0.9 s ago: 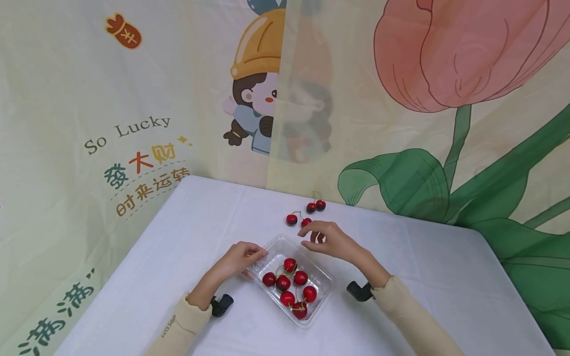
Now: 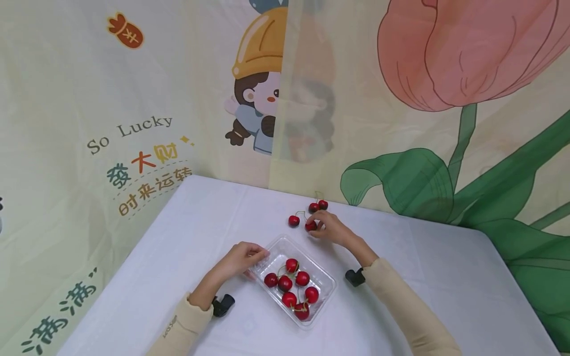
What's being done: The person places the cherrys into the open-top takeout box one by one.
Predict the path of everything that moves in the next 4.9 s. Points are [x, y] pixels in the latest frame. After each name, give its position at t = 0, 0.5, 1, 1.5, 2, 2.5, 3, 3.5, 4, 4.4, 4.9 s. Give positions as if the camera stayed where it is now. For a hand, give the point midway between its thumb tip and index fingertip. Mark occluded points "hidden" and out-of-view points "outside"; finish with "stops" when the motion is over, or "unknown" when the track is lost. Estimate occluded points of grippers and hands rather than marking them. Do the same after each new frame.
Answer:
pair of red cherries joined at the stems: [303, 222] [306, 227] [307, 230] [307, 229] [301, 237] [291, 254] [281, 272] stops
right hand: [306, 230] [309, 233] [311, 235] [314, 235] [308, 245] [297, 262] [287, 280] [286, 278] [286, 277] [293, 268] [301, 255]

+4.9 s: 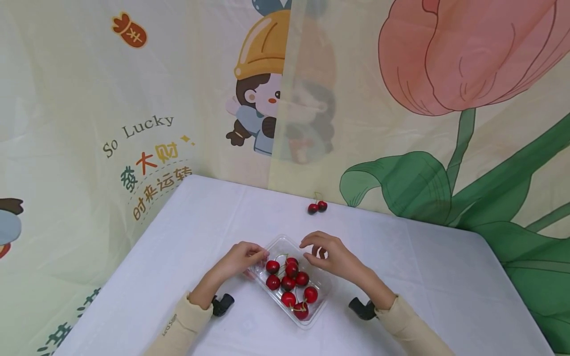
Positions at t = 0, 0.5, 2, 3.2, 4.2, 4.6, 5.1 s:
pair of red cherries joined at the stems: [317, 207] [317, 207] [317, 207] [316, 210] [321, 210] [317, 213] [317, 227]
right hand: [301, 255] [311, 237] [314, 206] [311, 213] [315, 213] [313, 218] [314, 236]

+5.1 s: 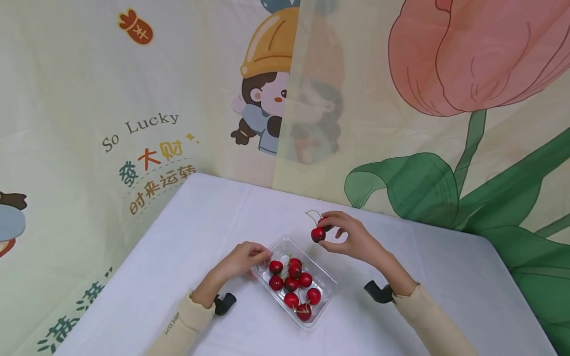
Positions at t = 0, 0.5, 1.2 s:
pair of red cherries joined at the stems: [322, 229] [321, 260] [306, 286]
right hand: [318, 238] [318, 270] [303, 297]

